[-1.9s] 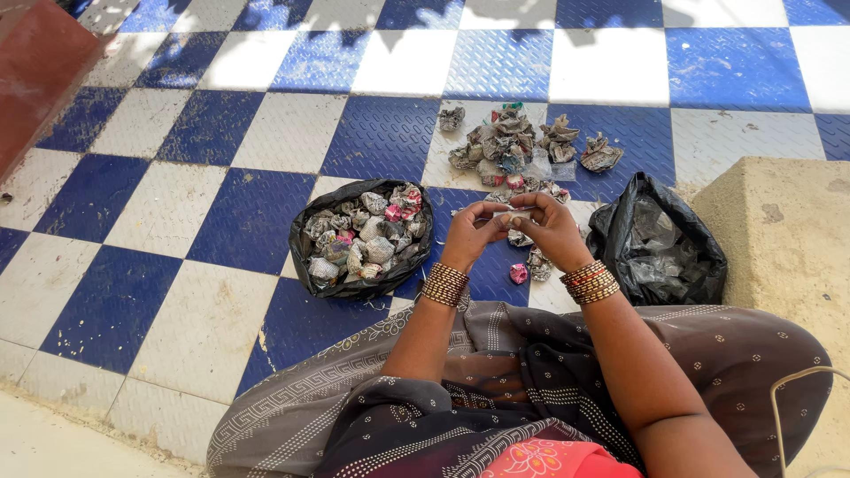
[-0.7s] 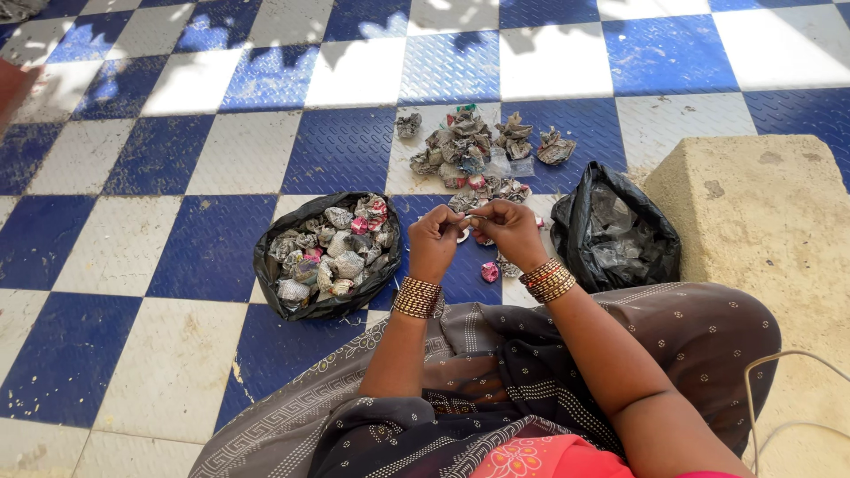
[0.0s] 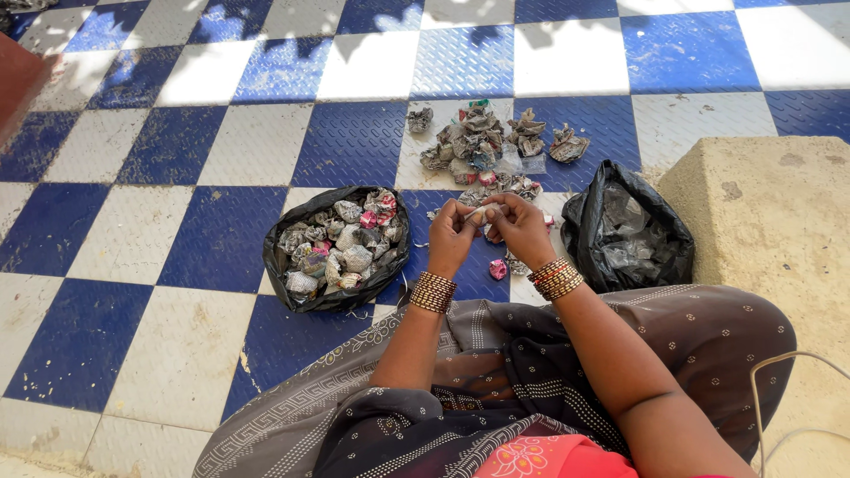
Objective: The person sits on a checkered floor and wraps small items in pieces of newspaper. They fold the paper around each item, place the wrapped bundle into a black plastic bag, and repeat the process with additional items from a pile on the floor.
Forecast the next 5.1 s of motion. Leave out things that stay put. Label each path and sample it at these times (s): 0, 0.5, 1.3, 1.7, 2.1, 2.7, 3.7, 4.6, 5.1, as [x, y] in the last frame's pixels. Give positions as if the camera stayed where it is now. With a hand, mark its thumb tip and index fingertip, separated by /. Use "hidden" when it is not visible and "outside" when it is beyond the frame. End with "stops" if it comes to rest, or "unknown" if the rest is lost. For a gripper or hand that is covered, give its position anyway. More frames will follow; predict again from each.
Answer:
small clear plastic packet: [482, 212] [490, 215] [488, 220] [489, 221] [487, 221] [487, 218] [610, 203] [613, 213] hidden
left hand: [480, 214]/[474, 216] [486, 217]/[488, 218] [482, 228]/[484, 228] [485, 223]/[489, 235] [484, 223]/[494, 235] [489, 224]/[495, 232] [426, 200]/[436, 204] [414, 196]/[425, 199] [426, 196]/[436, 200]
right hand: [488, 212]/[485, 204] [494, 213]/[492, 211] [493, 218]/[491, 215] [489, 224]/[484, 213] [491, 217]/[490, 210] [492, 217]/[488, 215] [615, 200]/[618, 193] [610, 218]/[617, 210] [562, 188]/[562, 181]

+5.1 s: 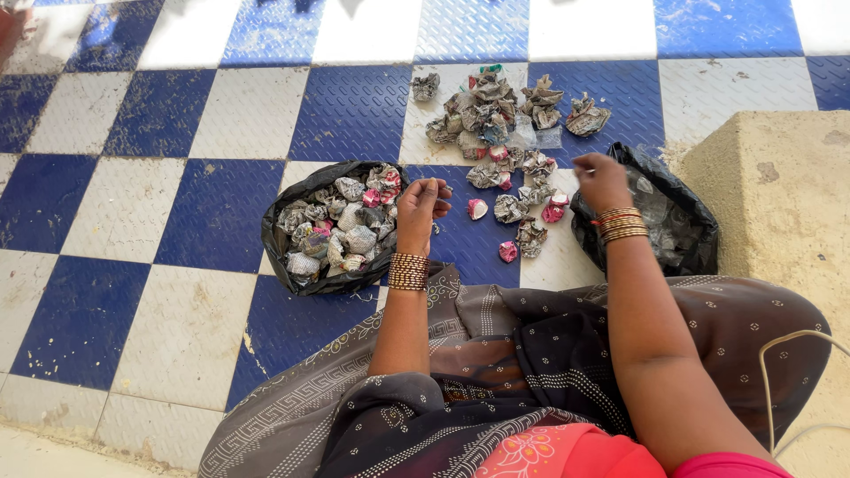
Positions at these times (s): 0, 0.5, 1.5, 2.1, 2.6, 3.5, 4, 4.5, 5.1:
newspaper piece with yellow and red print: [534, 194] [518, 191] [498, 214] [513, 211] [502, 206] [507, 223] [476, 252] [495, 230] [501, 230]
left hand: [433, 182]/[443, 186] [449, 185]/[458, 191] [468, 196]/[489, 193] [501, 204]/[493, 198] [423, 189]/[425, 191] [434, 187]/[431, 176] [474, 189]/[470, 182] [418, 183]/[417, 185] [412, 182]/[415, 193]
right hand: [578, 171]/[578, 163] [529, 185]/[531, 179] [511, 226]/[516, 209] [524, 205]/[521, 182] [561, 184]/[567, 161] [573, 189]/[569, 174] [487, 253]/[488, 225] [557, 180]/[557, 177] [586, 166]/[576, 181]

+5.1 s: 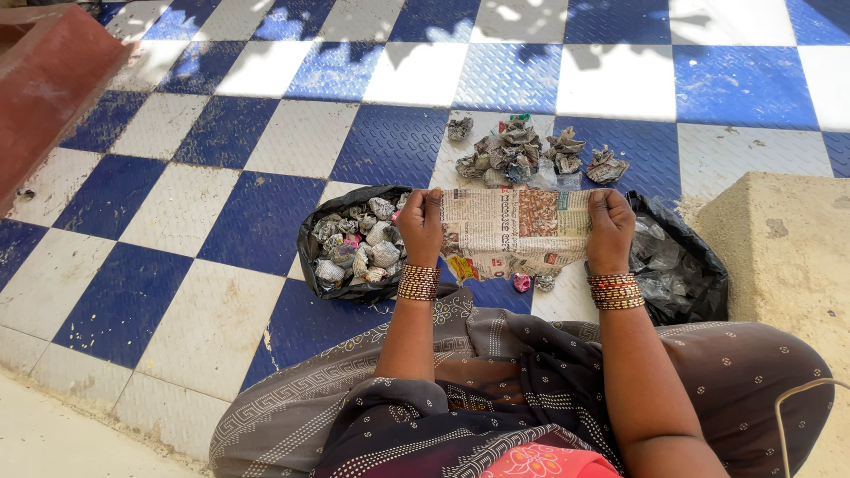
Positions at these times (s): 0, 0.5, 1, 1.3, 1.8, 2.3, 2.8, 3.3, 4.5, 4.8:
newspaper piece with yellow and red print: [513, 231] [511, 230] [518, 230] [523, 224] [510, 220] [523, 211] [504, 205] [500, 210] [511, 225] [509, 233]
left hand: [438, 190]/[439, 202] [430, 189]/[428, 213] [424, 202]/[447, 201] [459, 215]/[448, 189] [464, 206]/[452, 174] [466, 209]/[454, 167] [474, 222]/[430, 163] [480, 225]/[452, 162] [435, 200]/[443, 205] [440, 192]/[441, 197]
right hand: [597, 192]/[587, 205] [594, 191]/[586, 206] [598, 192]/[591, 207] [605, 190]/[593, 195] [571, 206]/[567, 197] [609, 187]/[596, 190] [581, 197]/[575, 197] [568, 222]/[574, 221] [581, 194]/[577, 207] [589, 192]/[584, 212]

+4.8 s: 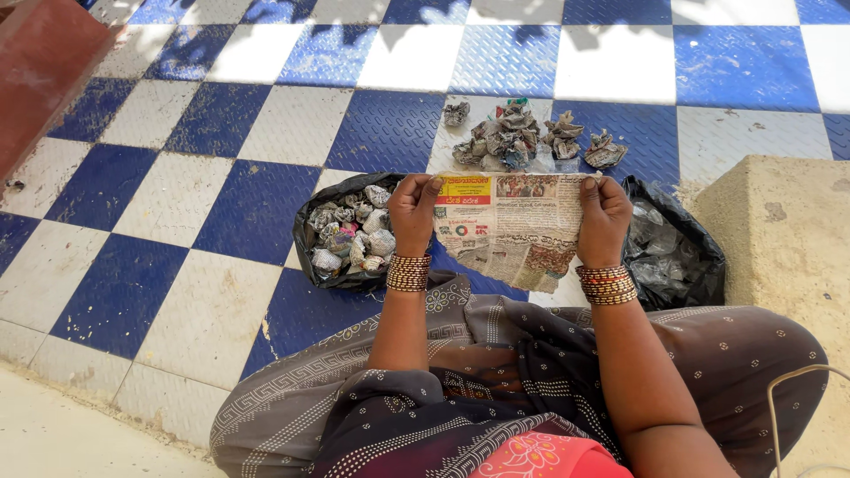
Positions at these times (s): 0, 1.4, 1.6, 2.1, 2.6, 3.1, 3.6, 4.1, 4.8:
left hand: [436, 182]/[438, 187] [438, 181]/[431, 193] [437, 184]/[435, 178] [458, 202]/[450, 196] [501, 251]/[499, 217] [487, 203]/[487, 193] [485, 202]/[484, 192] [468, 204]/[480, 201] [489, 204]/[493, 196]
right hand: [588, 180]/[584, 201] [561, 192]/[561, 189] [558, 192]/[563, 176] [556, 205]/[561, 190] [529, 225]/[535, 215] [574, 202]/[572, 171] [543, 217]/[540, 201] [581, 198]/[552, 177] [538, 214]/[544, 195]

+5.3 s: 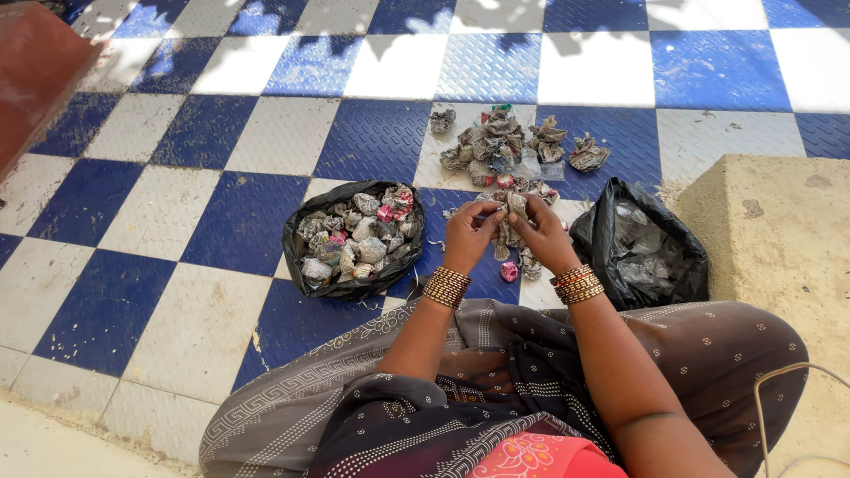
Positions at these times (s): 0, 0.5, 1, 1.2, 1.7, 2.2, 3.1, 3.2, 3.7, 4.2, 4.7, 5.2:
newspaper piece with yellow and red print: [511, 216] [509, 216] [494, 222] [490, 223] [525, 212] [486, 215] [510, 219] [508, 223] [487, 225] [509, 211] [498, 213] [489, 225]
left hand: [502, 215]/[500, 208] [492, 217]/[485, 193] [480, 218]/[483, 207] [475, 217]/[477, 209] [520, 231]/[511, 209] [472, 213]/[469, 202] [502, 224]/[499, 207] [494, 225]/[498, 214] [474, 222]/[477, 213] [488, 216]/[495, 207] [498, 221]/[493, 203] [482, 218]/[481, 211]
right hand: [509, 219]/[513, 202] [512, 221]/[515, 195] [506, 233]/[499, 208] [493, 248]/[494, 207] [525, 222]/[526, 200] [500, 240]/[497, 197] [518, 226]/[514, 212] [512, 229]/[510, 218] [492, 240]/[493, 224] [517, 215]/[520, 209] [508, 230]/[498, 197] [488, 240]/[483, 206]

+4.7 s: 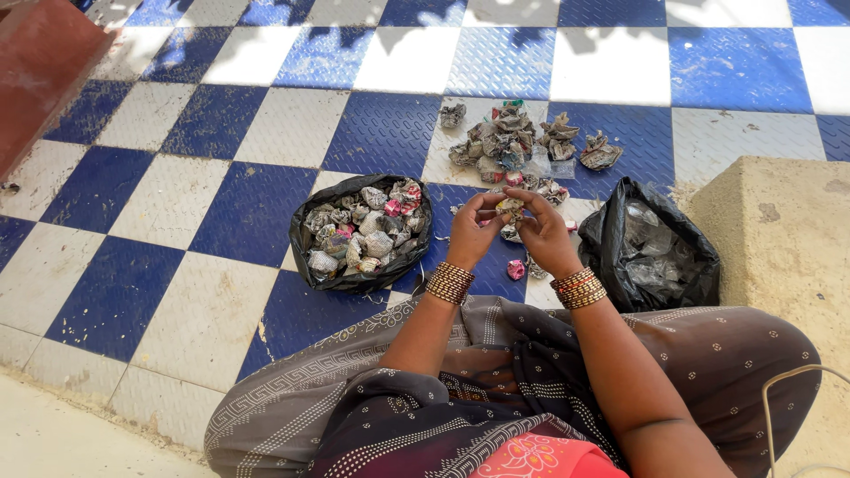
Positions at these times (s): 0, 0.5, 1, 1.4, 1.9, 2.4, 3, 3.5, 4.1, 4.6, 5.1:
newspaper piece with yellow and red print: [509, 208] [499, 220] [504, 220] [516, 213] [500, 210] [510, 211] [515, 221] [487, 222] [348, 217] [355, 209] [345, 213]
left hand: [509, 216]/[504, 198] [492, 213]/[491, 206] [499, 213]/[499, 208] [518, 214]/[511, 207] [493, 206]/[488, 200] [516, 214]/[511, 198] [509, 215]/[503, 214] [486, 212]/[477, 216] [348, 216]/[344, 214] [365, 214]/[356, 204] [390, 169]/[409, 166]
right hand: [518, 226]/[509, 192] [497, 235]/[494, 201] [505, 227]/[504, 212] [525, 208]/[521, 208] [495, 229]/[502, 192] [516, 220]/[517, 200] [517, 223]/[514, 218] [506, 238]/[508, 219] [509, 238]/[506, 228] [528, 224]/[527, 213] [529, 237]/[531, 226]

